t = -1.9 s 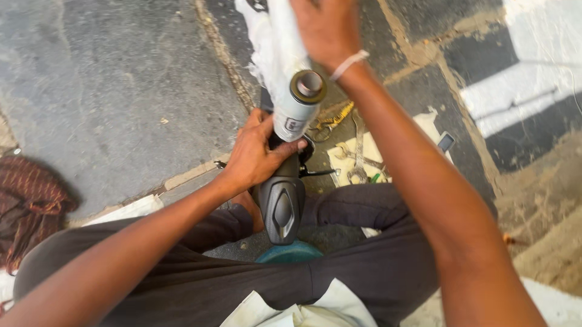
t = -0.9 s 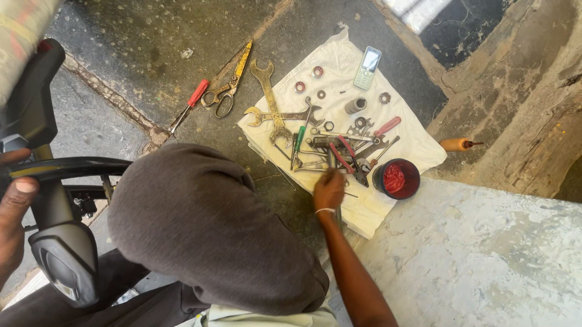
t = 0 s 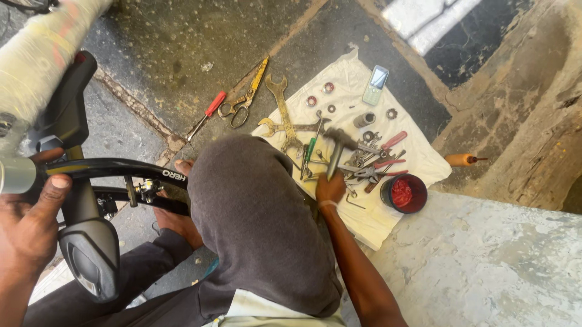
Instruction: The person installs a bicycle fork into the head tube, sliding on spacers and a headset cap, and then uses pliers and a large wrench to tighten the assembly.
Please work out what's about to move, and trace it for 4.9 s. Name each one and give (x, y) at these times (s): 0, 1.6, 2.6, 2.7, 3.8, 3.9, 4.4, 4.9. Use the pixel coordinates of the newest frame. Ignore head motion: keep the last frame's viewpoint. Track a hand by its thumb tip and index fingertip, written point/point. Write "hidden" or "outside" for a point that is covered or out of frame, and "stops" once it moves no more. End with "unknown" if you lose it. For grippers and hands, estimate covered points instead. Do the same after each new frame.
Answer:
plastic-wrapped white bicycle frame: (32, 82) (78, 45) (35, 51) (17, 52) (4, 64) (4, 64) (75, 63) (84, 46)
black bicycle fork with mudguard: (80, 193) (144, 201) (45, 185) (6, 199) outside outside (108, 214) (110, 218)
yellow and silver slip-joint pliers: hidden (419, 113) (250, 151) (251, 158) (236, 177) (260, 186) (236, 172) (205, 172)
metal hammer: (336, 154) (322, 116) hidden hidden hidden hidden hidden hidden
left hand: (67, 178)/(58, 157) (172, 148)/(151, 136) (206, 199)/(180, 173) (203, 204)/(166, 174) (201, 198)/(208, 193) (159, 191)/(134, 174) (172, 156)/(135, 141) (181, 150)/(149, 138)
right hand: (324, 170)/(330, 170) (441, 58)/(430, 52) (257, 152)/(246, 144) (251, 167)/(239, 155) (249, 221)/(225, 213) (254, 219)/(234, 215) (265, 227)/(239, 219) (261, 247)/(210, 210)

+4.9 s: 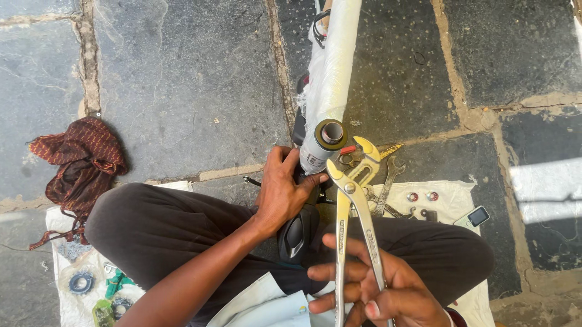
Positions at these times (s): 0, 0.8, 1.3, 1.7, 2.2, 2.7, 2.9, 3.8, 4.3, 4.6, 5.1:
black bicycle fork with mudguard: (302, 209) (306, 194) (303, 212) (305, 214) (302, 216) (301, 217) (301, 217) (309, 204) (304, 215) (303, 216) (298, 217)
yellow and silver slip-joint pliers: (353, 213) (333, 187) (375, 221) (356, 221) (344, 211) (344, 192) (342, 192) (318, 193) (359, 188) (344, 191) (340, 190)
right hand: (374, 299)/(328, 236) (315, 201)/(279, 213) (365, 292)/(337, 239) (352, 301)/(320, 255) (353, 294)/(313, 241) (365, 263)/(322, 213) (364, 259)/(320, 216) (316, 208)/(280, 216) (369, 204)/(339, 239) (351, 223)/(331, 244) (341, 205)/(297, 227)

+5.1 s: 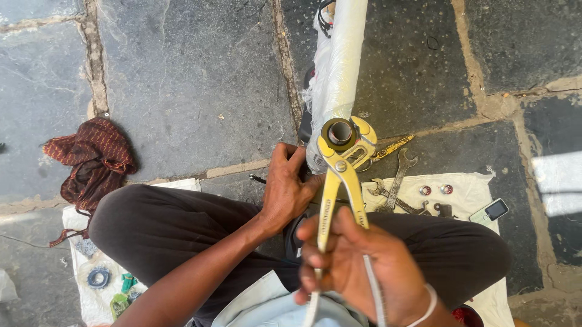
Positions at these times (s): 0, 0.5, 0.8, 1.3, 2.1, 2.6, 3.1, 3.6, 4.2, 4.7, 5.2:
plastic-wrapped white bicycle frame: (338, 84) (339, 81) (337, 84) (336, 72) (327, 67) (327, 67) (330, 61) outside outside (334, 75) (309, 103)
black bicycle fork with mudguard: (300, 218) (303, 216) (303, 213) (310, 197) (308, 171) (303, 168) (311, 168) (340, 129) (333, 117) (314, 173) (307, 170)
yellow and silver slip-joint pliers: (342, 191) (349, 191) (337, 192) (368, 161) (368, 154) stops
left hand: (327, 176)/(316, 149) (329, 176)/(315, 152) (326, 177)/(314, 150) (331, 167)/(312, 142) (234, 156)/(263, 146) (257, 117)/(289, 115) (299, 117)/(301, 130) (314, 73)/(306, 89) (314, 52)/(316, 38) (301, 120)/(302, 98) (287, 117)/(291, 97)
right hand: (344, 206)/(298, 229) (354, 214)/(331, 239) (345, 224)/(311, 238) (381, 151)/(370, 157) (355, 163)/(341, 145) (354, 147)/(333, 138) (354, 134)/(340, 133) (370, 92)/(354, 89) (389, 70)/(374, 90) (353, 129)/(340, 146) (349, 126)/(333, 136)

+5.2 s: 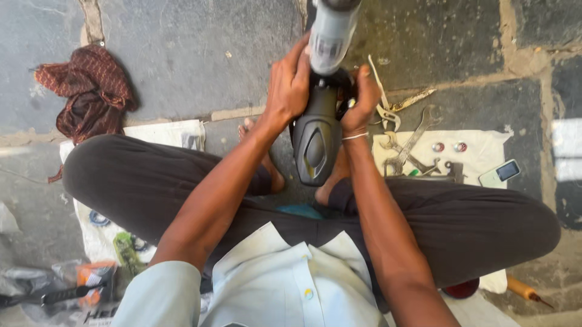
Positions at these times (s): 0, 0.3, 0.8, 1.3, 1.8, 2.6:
plastic-wrapped white bicycle frame: (332, 27) (334, 26) (331, 22) outside (358, 34) (360, 5)
black bicycle fork with mudguard: (320, 114) (320, 114) (317, 121) (319, 56) (318, 111) (320, 124)
left hand: (304, 48)/(309, 25) (304, 51)/(308, 29) (296, 60)/(302, 38) outside (323, 48)/(322, 17) (310, 69)/(304, 18)
right hand: (369, 67)/(349, 79) (359, 68)/(347, 74) (358, 76)/(341, 77) (400, 29)/(369, 37) (373, 78)/(348, 91) (379, 90)/(358, 90)

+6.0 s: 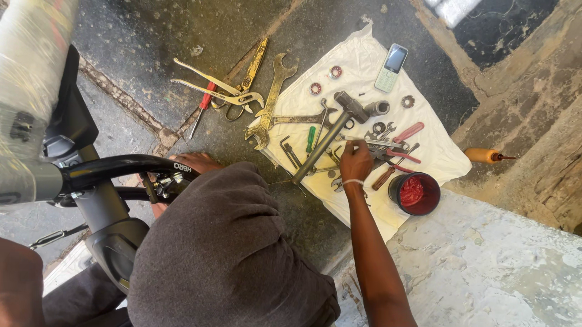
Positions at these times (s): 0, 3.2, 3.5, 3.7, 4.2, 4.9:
silver headset washer: (356, 146) hidden hidden hidden outside outside
black spacer ring: hidden (127, 266) (63, 271) (11, 259) outside outside

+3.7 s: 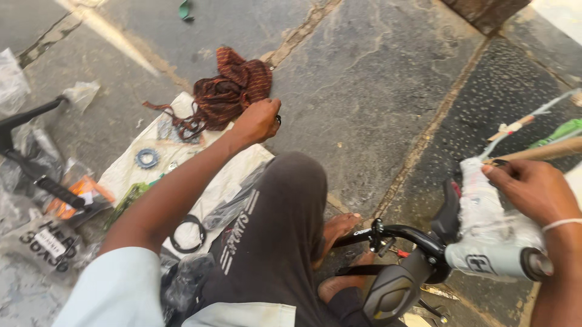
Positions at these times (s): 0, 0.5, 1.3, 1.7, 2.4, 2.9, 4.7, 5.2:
silver headset washer: hidden (476, 168) (499, 163) (495, 164) (512, 158) (512, 157) hidden hidden
black spacer ring: (277, 119) (444, 141) (486, 163) (488, 156) (506, 155) (509, 155) hidden (476, 144)
left hand: (278, 116)/(274, 111) (444, 139)/(441, 142) (475, 152)/(487, 162) (488, 157)/(479, 143) (500, 169)/(504, 140) (503, 171)/(507, 139) (259, 96)/(268, 89) (467, 133)/(469, 138)
right hand: (481, 174)/(502, 189) (485, 167)/(482, 151) (501, 160)/(507, 143) (482, 171)/(495, 144) (491, 170)/(515, 145) (492, 169)/(517, 146) unknown

